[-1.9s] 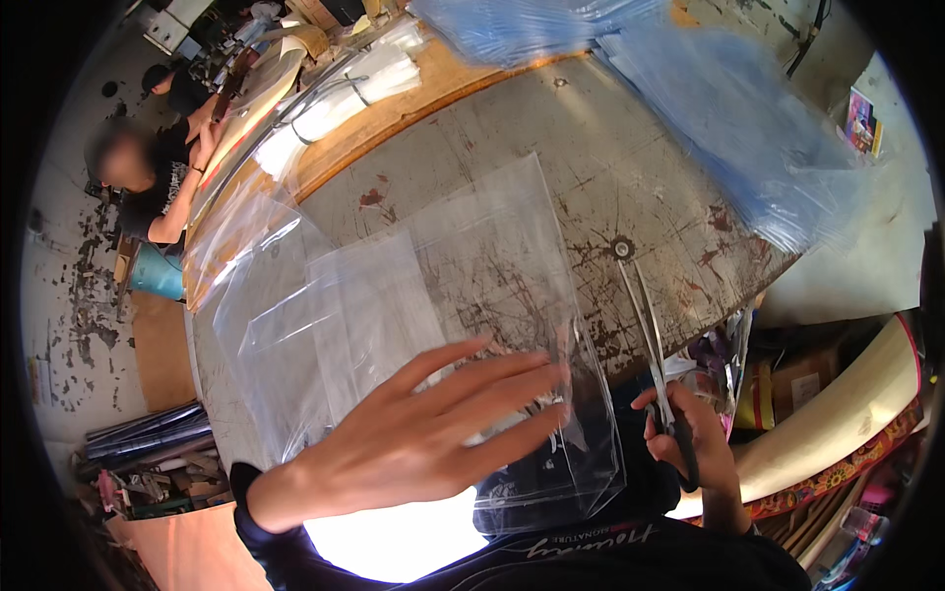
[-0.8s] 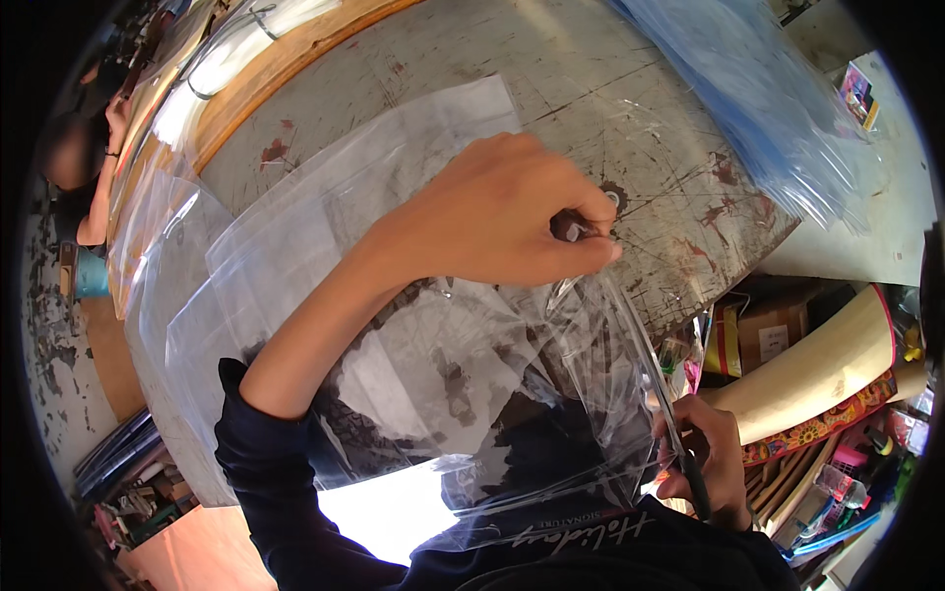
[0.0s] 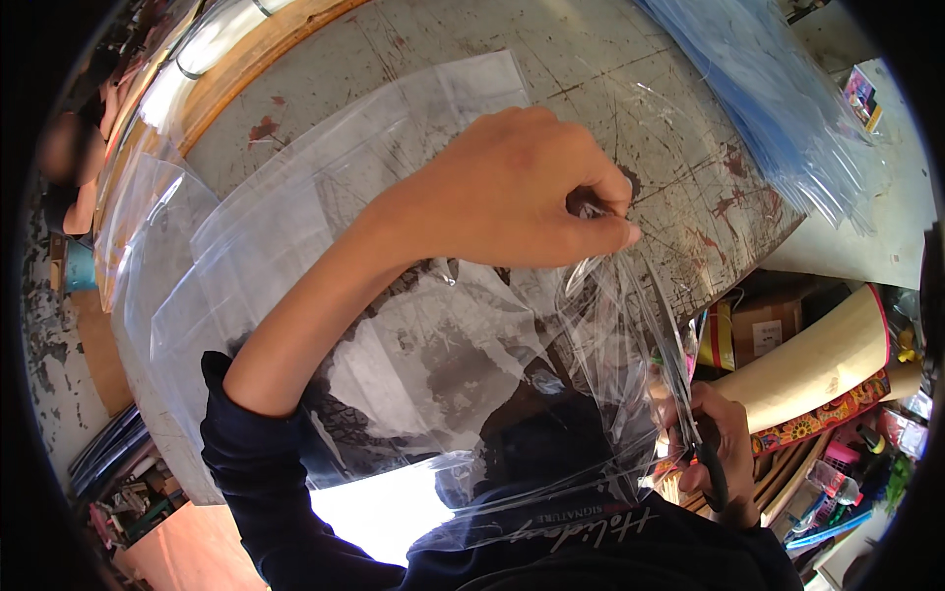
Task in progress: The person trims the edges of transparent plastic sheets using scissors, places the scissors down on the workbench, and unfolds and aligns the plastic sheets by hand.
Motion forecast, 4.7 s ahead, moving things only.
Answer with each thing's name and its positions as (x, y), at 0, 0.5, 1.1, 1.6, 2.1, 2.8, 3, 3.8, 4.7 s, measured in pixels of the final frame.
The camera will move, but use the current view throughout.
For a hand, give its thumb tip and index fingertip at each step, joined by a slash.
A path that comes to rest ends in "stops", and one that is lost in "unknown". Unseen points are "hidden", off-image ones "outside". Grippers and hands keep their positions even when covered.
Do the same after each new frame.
black-handled scissors: (681, 396) (682, 385) (694, 384) (682, 383) (680, 378) (667, 369) (661, 367) stops
clear folded plastic sheet: (450, 315) (452, 306) (464, 299) (450, 305) (452, 302) (442, 294) (434, 290) stops
left hand: (623, 231)/(570, 231) (636, 219)/(576, 221) (633, 209)/(582, 213) (612, 201)/(575, 214) (613, 196)/(584, 203) (583, 207)/(573, 201) (585, 207)/(573, 203) (593, 200)/(573, 196) (602, 185)/(579, 172)
right hand: (671, 494)/(670, 412) (658, 495)/(674, 403) (657, 500)/(676, 401) (663, 499)/(674, 403) (658, 497)/(672, 397) (653, 487)/(661, 387) (643, 482)/(656, 387) (648, 479)/(654, 387) (643, 474)/(650, 389)

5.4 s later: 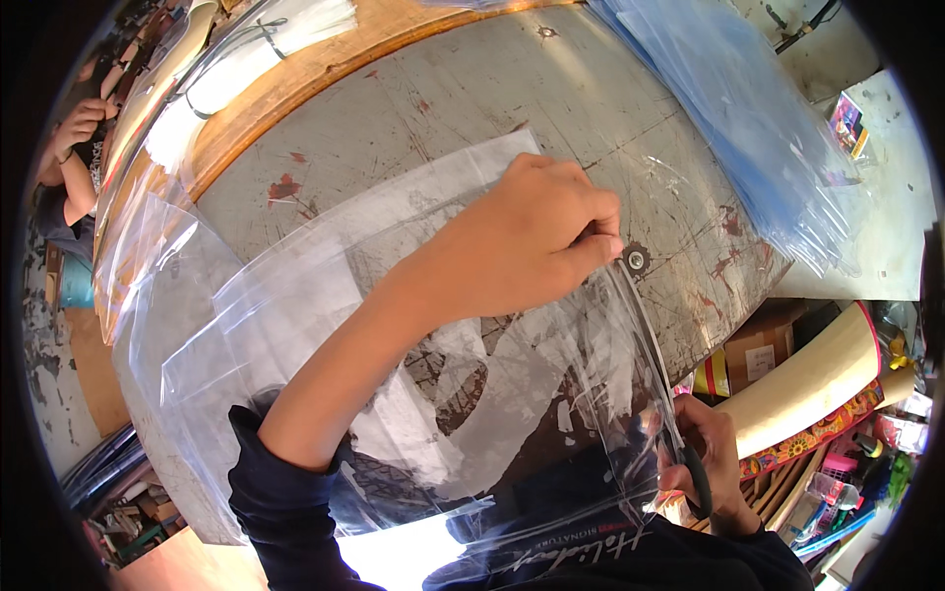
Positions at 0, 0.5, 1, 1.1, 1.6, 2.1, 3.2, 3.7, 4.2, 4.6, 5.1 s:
black-handled scissors: (666, 406) (669, 406) (667, 405) (667, 406) (669, 407) (665, 402) (670, 401) (670, 397) (669, 399) (672, 395) (683, 420)
left hand: (615, 249)/(594, 249) (616, 244)/(593, 234) (611, 240)/(591, 233) (611, 240)/(591, 234) (615, 239)/(590, 234) (612, 238)/(592, 231) (580, 265)/(636, 174) (580, 262)/(624, 121) (581, 265)/(622, 110) (585, 266)/(619, 108) (572, 256)/(628, 120)
right hand: (649, 495)/(653, 427) (648, 488)/(654, 420) (642, 485)/(658, 415) (644, 485)/(657, 416) (650, 489)/(658, 419) (637, 485)/(658, 409) (645, 484)/(658, 414) (639, 472)/(660, 397) (635, 474)/(660, 397) (642, 475)/(669, 398) (660, 504)/(684, 429)

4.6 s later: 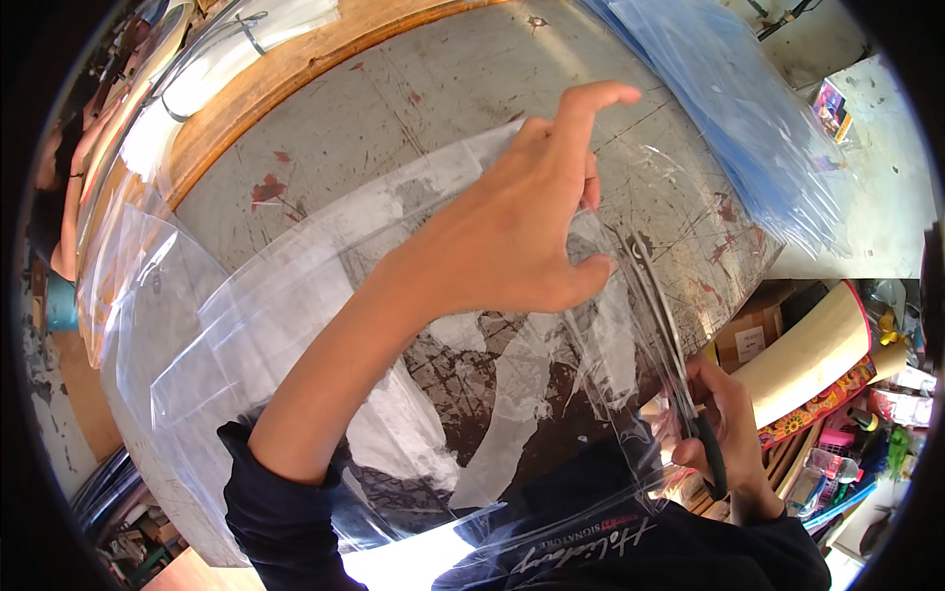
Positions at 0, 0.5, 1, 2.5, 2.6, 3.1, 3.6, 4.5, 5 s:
black-handled scissors: (678, 381) (689, 406) (686, 396) (677, 376) (677, 376) (678, 381) (669, 384) (671, 388) (679, 386)
left hand: (587, 257)/(619, 97) (574, 247)/(628, 109) (559, 237)/(624, 110) (573, 234)/(622, 112) (574, 235)/(624, 113) (606, 290)/(649, 144) (614, 302)/(655, 142) (623, 305)/(656, 152) (620, 307)/(648, 152)
right hand: (656, 462)/(672, 385) (673, 489)/(688, 414) (637, 465)/(680, 389) (651, 456)/(665, 385) (649, 457)/(664, 390) (658, 465)/(666, 382) (640, 462)/(666, 387) (641, 465)/(663, 398) (644, 463)/(660, 406)

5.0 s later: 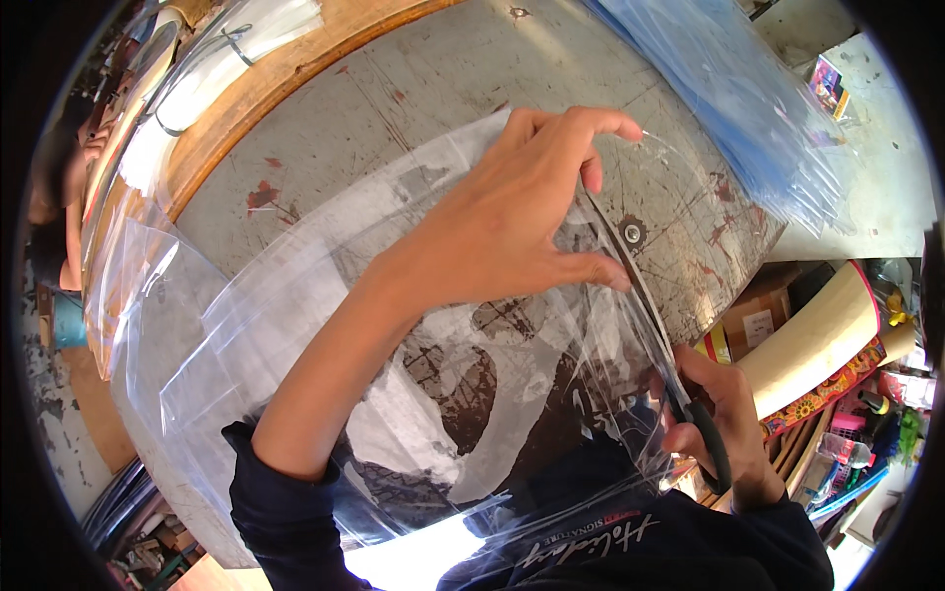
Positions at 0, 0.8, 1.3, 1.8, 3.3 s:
black-handled scissors: (670, 369) (701, 329) (637, 161) stops
clear folded plastic sheet: (447, 347) (418, 383) (397, 366) (388, 362) (396, 375)
left hand: (613, 293)/(632, 136) (564, 278)/(523, 50) (556, 358)/(604, 326) (564, 379)/(595, 342) (567, 390)/(620, 351)
right hand: (642, 450)/(661, 392) (669, 362)/(693, 302) (637, 220)/(666, 144) (626, 250)/(632, 216) (613, 281)/(604, 245)

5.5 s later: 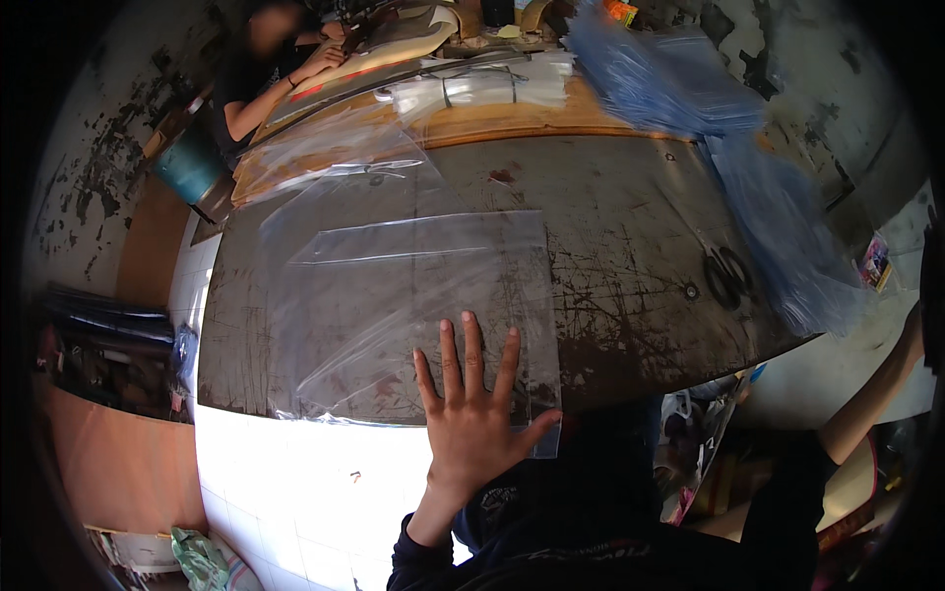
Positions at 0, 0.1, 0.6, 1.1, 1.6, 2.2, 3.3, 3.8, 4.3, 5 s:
clear folded plastic sheet: (428, 318) (441, 318) (442, 321) (447, 320) (467, 315) (542, 302) (567, 284) (534, 283) (540, 280) (563, 266)
left hand: (557, 413)/(515, 335) (569, 408)/(526, 331) (558, 455)/(519, 372) (367, 438)/(312, 401) (393, 451)/(351, 417) (532, 438)/(522, 406) (627, 451)/(631, 418) (431, 354)/(401, 331) (554, 387)/(577, 376) (574, 419)/(589, 404)

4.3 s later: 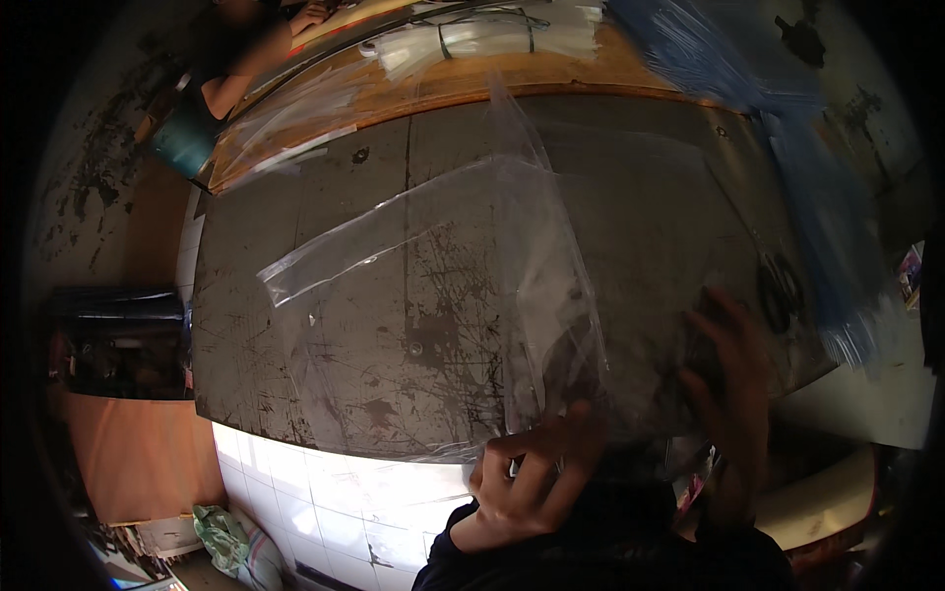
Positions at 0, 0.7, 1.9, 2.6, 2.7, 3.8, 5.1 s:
clear folded plastic sheet: (554, 288) (583, 277) (579, 269) (575, 277) (575, 276) (566, 281) (567, 291)
left hand: (564, 425)/(591, 420) (585, 455)/(602, 443) (590, 463)/(607, 454) (553, 464)/(526, 485) (542, 465)/(508, 487) (514, 444)/(490, 440) (504, 459)/(414, 369)
right hand: (679, 376)/(695, 319) (652, 348)/(643, 321) (647, 325)/(654, 277) (684, 329)/(692, 294) (697, 330)/(707, 296) (610, 420)/(617, 365) (700, 326)/(695, 301)

